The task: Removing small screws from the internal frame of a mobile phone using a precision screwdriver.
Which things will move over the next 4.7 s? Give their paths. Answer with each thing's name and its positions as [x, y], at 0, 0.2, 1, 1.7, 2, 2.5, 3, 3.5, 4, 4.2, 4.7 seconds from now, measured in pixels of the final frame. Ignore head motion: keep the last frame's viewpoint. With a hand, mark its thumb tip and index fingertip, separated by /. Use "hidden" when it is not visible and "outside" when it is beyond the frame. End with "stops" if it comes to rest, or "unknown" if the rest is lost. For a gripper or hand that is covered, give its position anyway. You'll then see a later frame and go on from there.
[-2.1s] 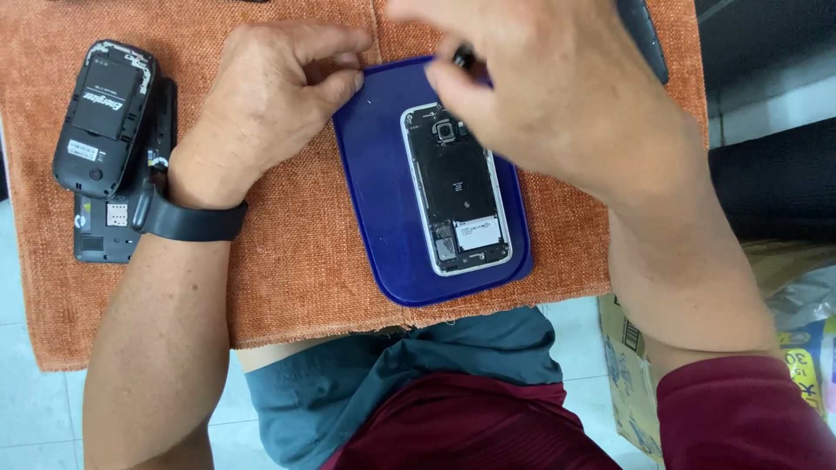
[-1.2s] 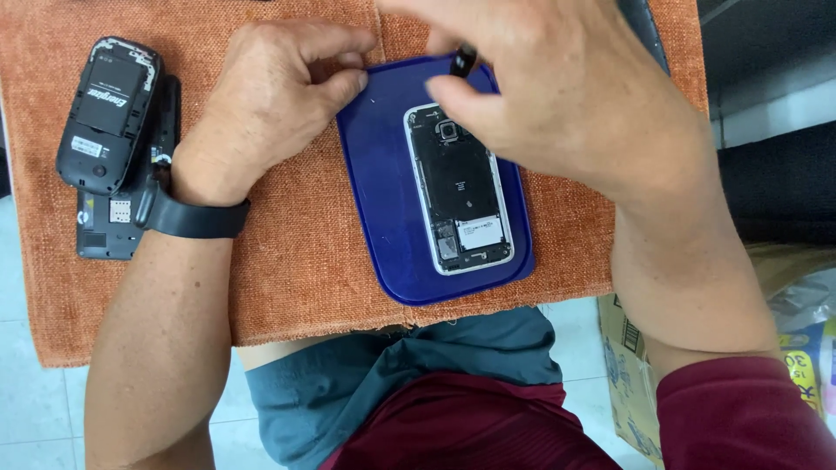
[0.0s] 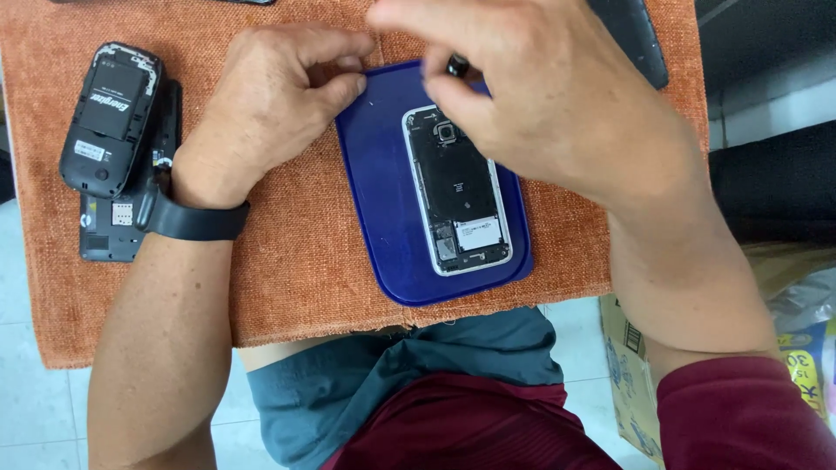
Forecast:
black precision screwdriver: [456, 67] [454, 67] [463, 57] [457, 61] [457, 62] [460, 59] [446, 77] [452, 72] [463, 66] [468, 52] [457, 62]
right hand: [445, 61]/[385, 23] [446, 67]/[362, 25] [441, 50]/[474, 52] [430, 43]/[440, 53] [446, 52]/[408, 37] [439, 40]/[397, 11] [430, 67]/[369, 32] [444, 58]/[403, 42] [460, 57]/[390, 20] [452, 51]/[392, 11] [458, 56]/[406, 21]

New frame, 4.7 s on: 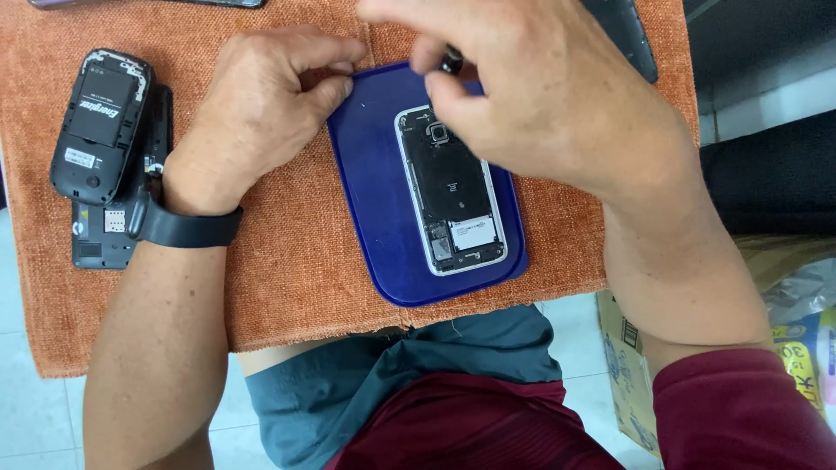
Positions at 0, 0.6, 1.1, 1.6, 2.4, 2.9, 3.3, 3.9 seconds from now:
black precision screwdriver: [449, 63] [449, 64] [456, 56] [442, 78] [450, 60] stops
right hand: [450, 56]/[397, 23] [445, 60]/[398, 26] [439, 48]/[457, 56] [424, 70]/[357, 17] [437, 56]/[404, 28] [434, 56]/[393, 33] [437, 57]/[400, 26] [442, 54]/[378, 25]

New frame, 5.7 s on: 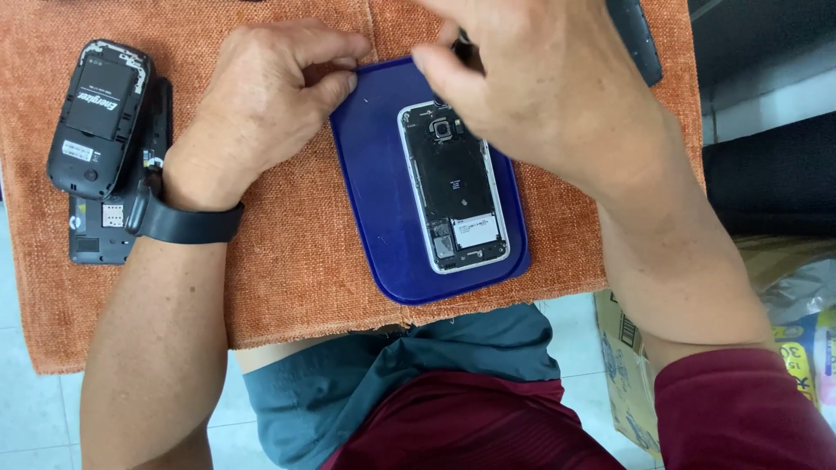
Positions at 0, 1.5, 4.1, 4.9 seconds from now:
black precision screwdriver: [461, 52] [463, 52] [450, 79] [455, 65]
right hand: [446, 28]/[419, 34] [458, 56]/outside [436, 63]/outside [446, 58]/[378, 27]

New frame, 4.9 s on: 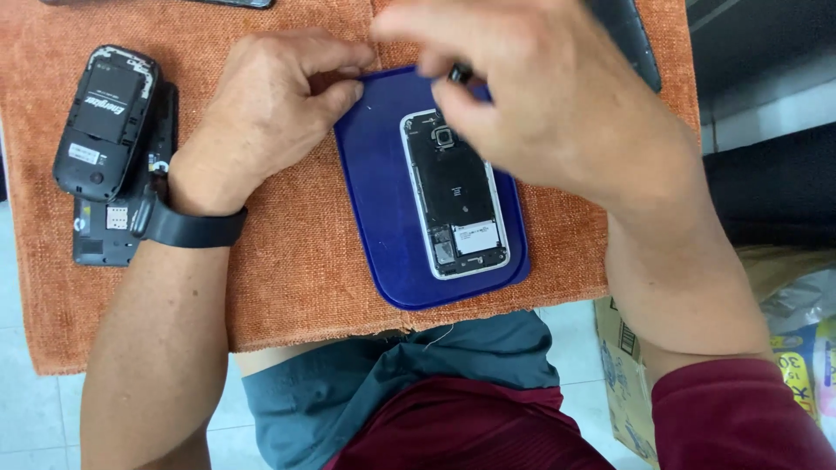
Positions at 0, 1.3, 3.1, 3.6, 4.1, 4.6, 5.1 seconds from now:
black precision screwdriver: [458, 74] [462, 70] [466, 64] [463, 73] [455, 84] [478, 63] [461, 88]
right hand: [449, 67]/[383, 37] [445, 55]/[395, 23] [457, 49]/[449, 37] [440, 69]/[400, 19] [465, 74]/[384, 35] [444, 60]/outside [462, 101]/outside

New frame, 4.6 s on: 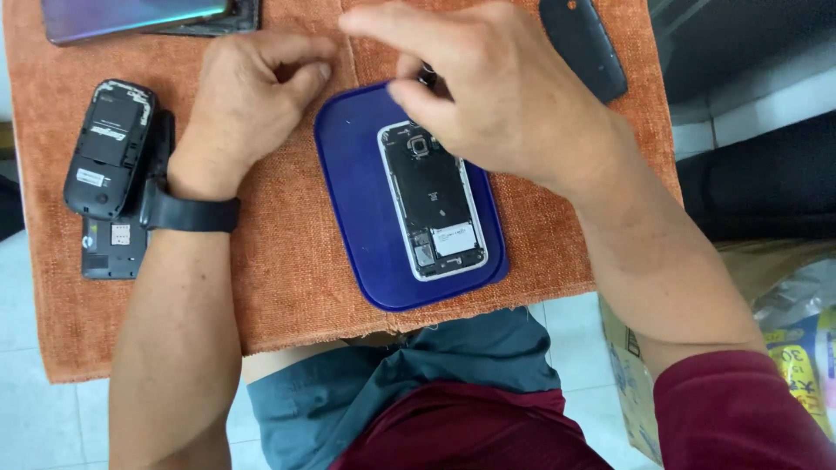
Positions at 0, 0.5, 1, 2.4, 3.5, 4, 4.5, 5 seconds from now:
black precision screwdriver: [427, 78] [415, 101] [410, 81] [416, 98] [411, 104] [417, 91] [424, 83] [412, 101]
left hand: [321, 69]/[337, 55] [327, 76]/[334, 50] [320, 96]/[338, 79] [324, 106]/[343, 65] [322, 99]/[343, 71] stops
right hand: [398, 77]/[340, 24] [420, 113]/[334, 14] [388, 89]/[363, 75] [412, 95]/[343, 33] [399, 92]/[339, 50] [407, 81]/[344, 28] [386, 78]/[348, 26] [405, 91]/[331, 51]

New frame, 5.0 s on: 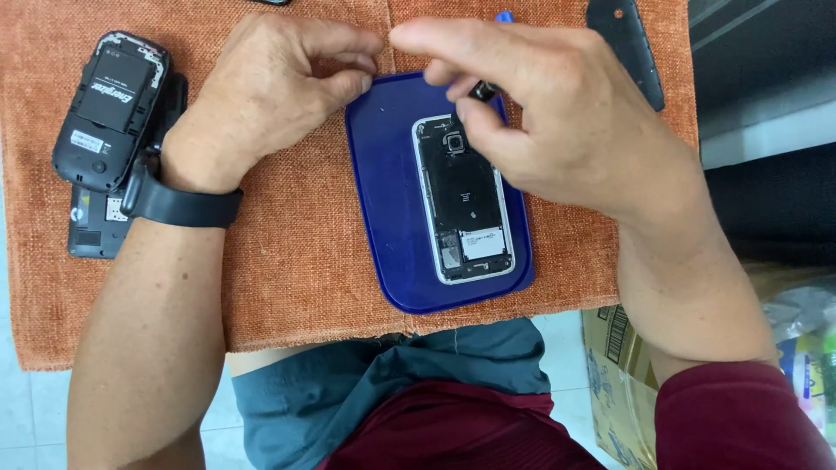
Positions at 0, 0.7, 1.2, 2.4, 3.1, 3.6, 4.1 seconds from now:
black precision screwdriver: [479, 94] [494, 79] [483, 92] [481, 92] [498, 75] [480, 97] [489, 84]
right hand: [469, 83]/[404, 28] [466, 71]/[416, 7] [462, 79]/[415, 28] [465, 76]/[422, 26] [465, 60]/[432, 7] [462, 85]/[411, 38] [471, 81]/[428, 24]

